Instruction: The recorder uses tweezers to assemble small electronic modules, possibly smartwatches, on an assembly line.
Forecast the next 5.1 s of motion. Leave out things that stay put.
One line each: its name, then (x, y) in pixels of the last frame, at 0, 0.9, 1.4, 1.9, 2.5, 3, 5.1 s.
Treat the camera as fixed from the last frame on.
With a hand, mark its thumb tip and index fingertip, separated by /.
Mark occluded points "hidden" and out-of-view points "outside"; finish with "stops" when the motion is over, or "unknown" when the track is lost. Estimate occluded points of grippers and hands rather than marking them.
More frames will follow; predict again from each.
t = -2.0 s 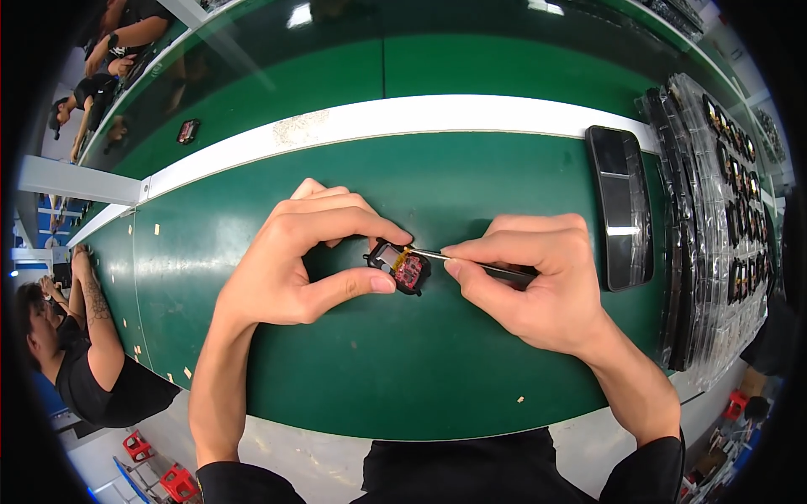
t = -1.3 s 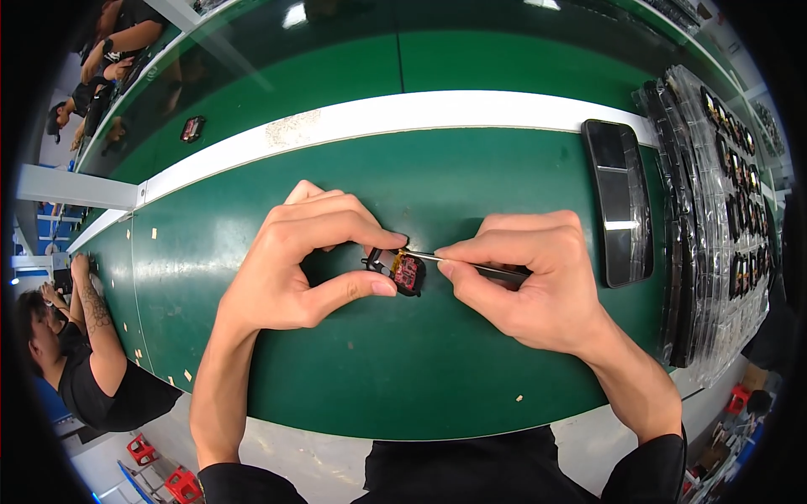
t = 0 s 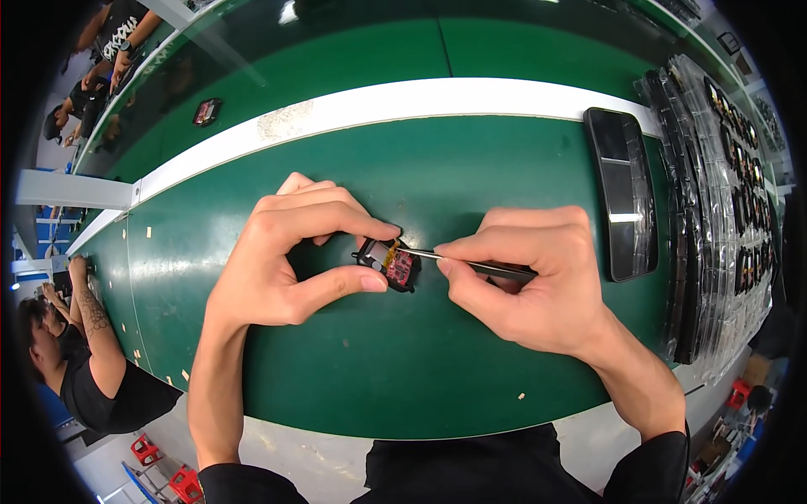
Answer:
metal tweezers: (464, 262) (458, 256) (461, 258) (462, 262) (462, 264) (460, 231) (432, 186)
black smartwatch module with red circuit board: (388, 262) (389, 255) (385, 261) (387, 266) (386, 265) (385, 260) (763, 296)
left hand: (379, 304)/(379, 236) (380, 292)/(378, 227) (378, 303)/(379, 231) (377, 305)/(377, 243) (377, 300)/(376, 243) (381, 293)/(384, 235) (358, 66)/(349, 42)
right hand: (456, 264)/(446, 256) (459, 261)/(453, 248) (459, 261)/(454, 259) (457, 265)/(449, 260) (459, 270)/(454, 268) (453, 233)/(447, 222) (429, 197)/(424, 186)

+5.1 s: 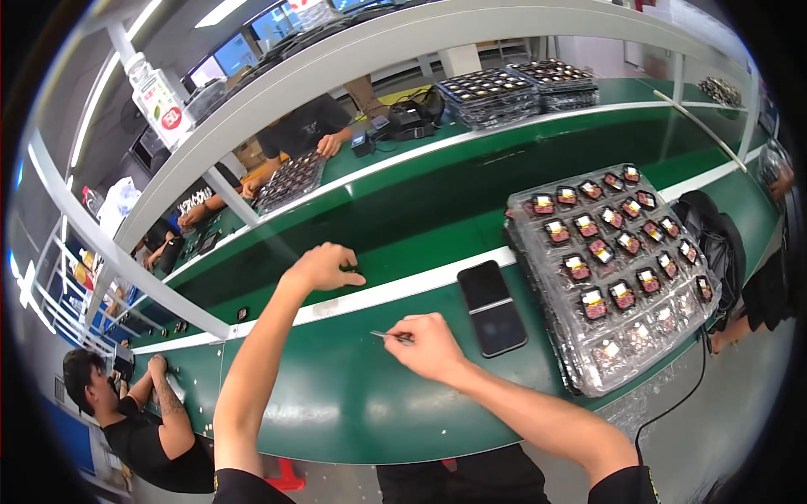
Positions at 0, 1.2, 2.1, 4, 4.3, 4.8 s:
metal tweezers: (392, 335) (407, 335) (405, 364) stops
black smartwatch module with red circuit board: hidden (373, 356) (377, 371) (373, 374) stops
left hand: (359, 278)/(354, 263) (371, 377)/(369, 344) (376, 391)/(377, 358) (367, 395)/(371, 365) stops
right hand: (389, 340)/(390, 336) (408, 339)/(406, 333) (403, 366)/(397, 361) (399, 369)/(396, 366) stops

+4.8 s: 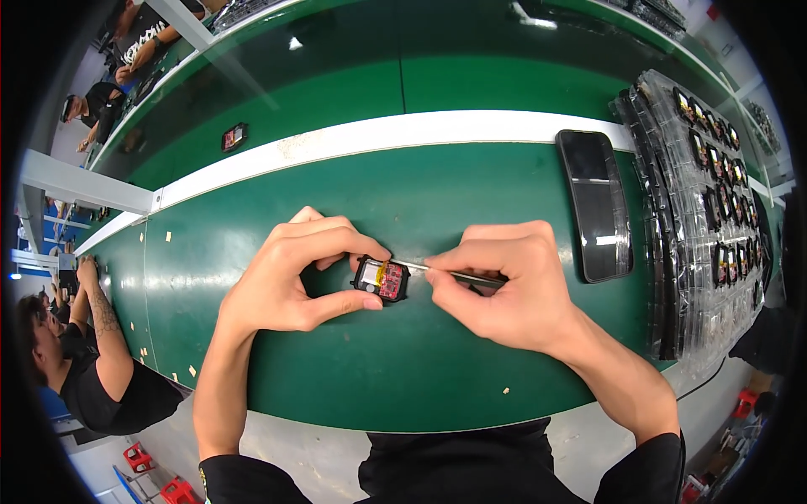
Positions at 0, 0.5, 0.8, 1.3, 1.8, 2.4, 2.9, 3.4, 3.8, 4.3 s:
metal tweezers: (446, 272) (425, 232) (401, 222) hidden hidden (408, 218) (417, 200) (471, 208) (469, 213) (453, 271)
black smartwatch module with red circuit board: (381, 278) (363, 263) (304, 174) (752, 306) stops
black smartwatch module with red circuit board: hidden hidden hidden hidden hidden (286, 127) (328, 145) (384, 239) (382, 256) (394, 271)
left hand: (374, 312)/(381, 259) (371, 290)/(365, 243) (307, 192)/(298, 156) (742, 327)/(757, 293) (718, 236)/(728, 212) (269, 141)/(288, 127) (332, 153)/(347, 120) (400, 271)/(405, 218) (373, 292)/(388, 227) (383, 303)/(394, 246)
right hand: (439, 273)/(431, 266) (419, 234)/(417, 225) (406, 227)/(407, 225) (375, 218)/(384, 213) (382, 217)/(375, 195) (413, 228)/(414, 228) (421, 210)/(424, 213) (467, 215)/(464, 206) (468, 221)/(462, 207) (447, 274)/(438, 262)

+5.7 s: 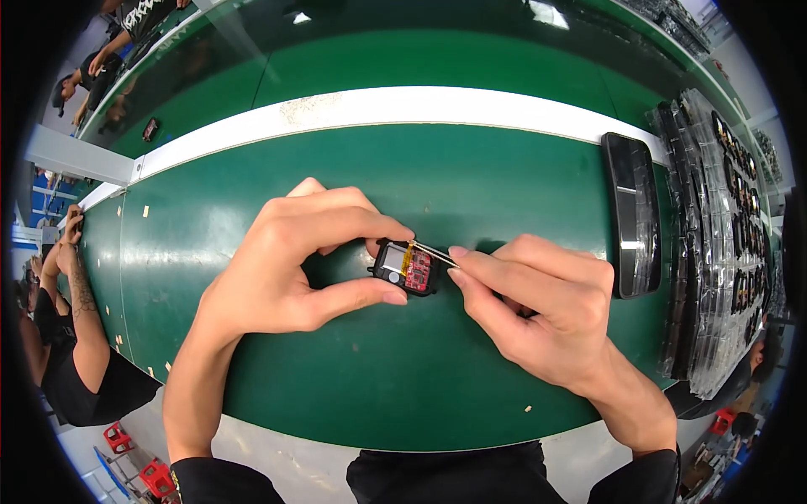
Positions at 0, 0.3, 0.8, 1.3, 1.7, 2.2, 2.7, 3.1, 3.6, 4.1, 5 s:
metal tweezers: (462, 267) (480, 276) (476, 281) (479, 281) (452, 244) (457, 189) (391, 190) (424, 200) (470, 215) (497, 184) (498, 227)
black smartwatch module with red circuit board: (403, 267) (400, 269) (397, 274) (396, 272) (373, 264) (340, 145) (750, 343) (751, 348) (751, 348) (751, 348) hidden
black smartwatch module with red circuit board: hidden hidden hidden hidden hidden hidden hidden hidden hidden (339, 136) (418, 235)
left hand: (388, 309)/(400, 239) (381, 316)/(394, 242) (378, 318)/(392, 248) (373, 311)/(390, 248) (359, 294)/(366, 240) (347, 180)/(329, 120) (729, 347)/(747, 321) (761, 247)/(753, 235) (234, 101)/(227, 61) (353, 163)/(354, 105) (405, 273)/(412, 207)
right hand: (470, 277)/(463, 255) (472, 274)/(467, 258) (469, 280)/(462, 273) (472, 283)/(469, 277) (448, 244)/(441, 235) (462, 187)/(456, 185) (391, 209)/(409, 214) (423, 237)/(415, 202) (464, 221)/(460, 208) (502, 193)/(494, 190) (499, 235)/(493, 218)

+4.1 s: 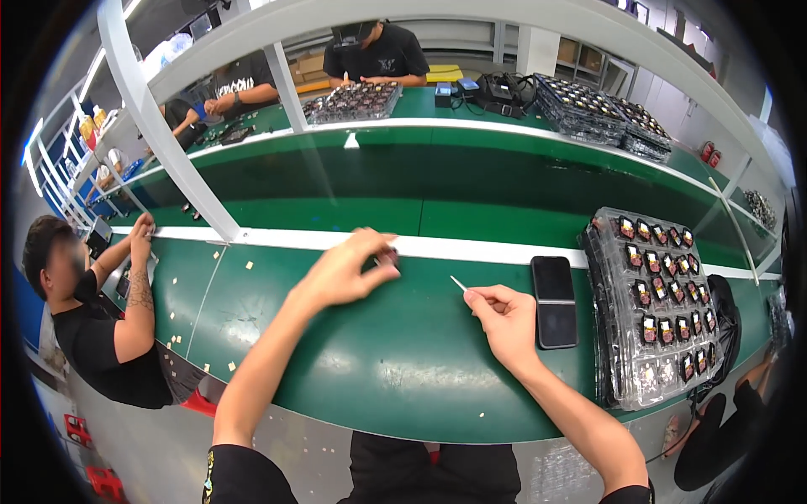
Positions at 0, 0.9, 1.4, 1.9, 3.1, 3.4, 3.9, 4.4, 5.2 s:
metal tweezers: (467, 290) (462, 308) (460, 330) (460, 327) (457, 330) (456, 330) (456, 334) (485, 319) (451, 294)
black smartwatch module with red circuit board: (386, 258) (423, 316) (423, 330) (420, 327) (415, 327) (415, 329) (418, 331) (433, 324) (381, 281)
left hand: (392, 274)/(396, 243) (413, 334)/(420, 298) (411, 348)/(423, 311) (410, 349)/(423, 307) (404, 348)/(418, 311) (406, 348)/(417, 312) (410, 346)/(419, 316) (428, 344)/(428, 317) (400, 298)/(393, 272)
right hand: (468, 294)/(466, 294) (462, 312)/(460, 304) (458, 330)/(455, 325) (455, 328)/(451, 320) (454, 332)/(449, 320) (453, 333)/(448, 323) (454, 333)/(451, 327) (480, 319)/(479, 314) (453, 301)/(455, 300)

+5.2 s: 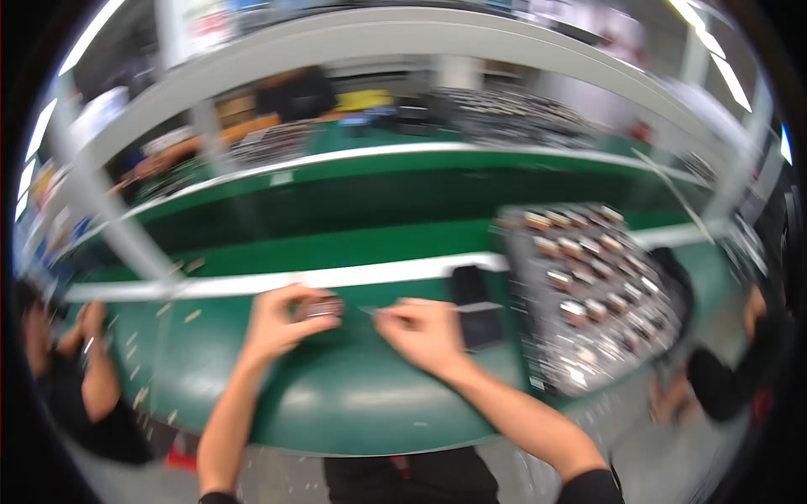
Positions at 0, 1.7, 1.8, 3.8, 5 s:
metal tweezers: (385, 314) (408, 310) (408, 311) hidden (400, 340)
black smartwatch module with red circuit board: (320, 310) (547, 425) (547, 425) hidden hidden
black smartwatch module with red circuit board: hidden (163, 290) (163, 290) hidden (358, 343)
black smartwatch module with red circuit board: hidden (145, 293) (145, 293) (259, 259) (245, 289)
right hand: (387, 320)/(389, 319) (406, 314)/(407, 308) (406, 312)/(407, 306) (430, 299)/(432, 298) (398, 343)/(396, 335)

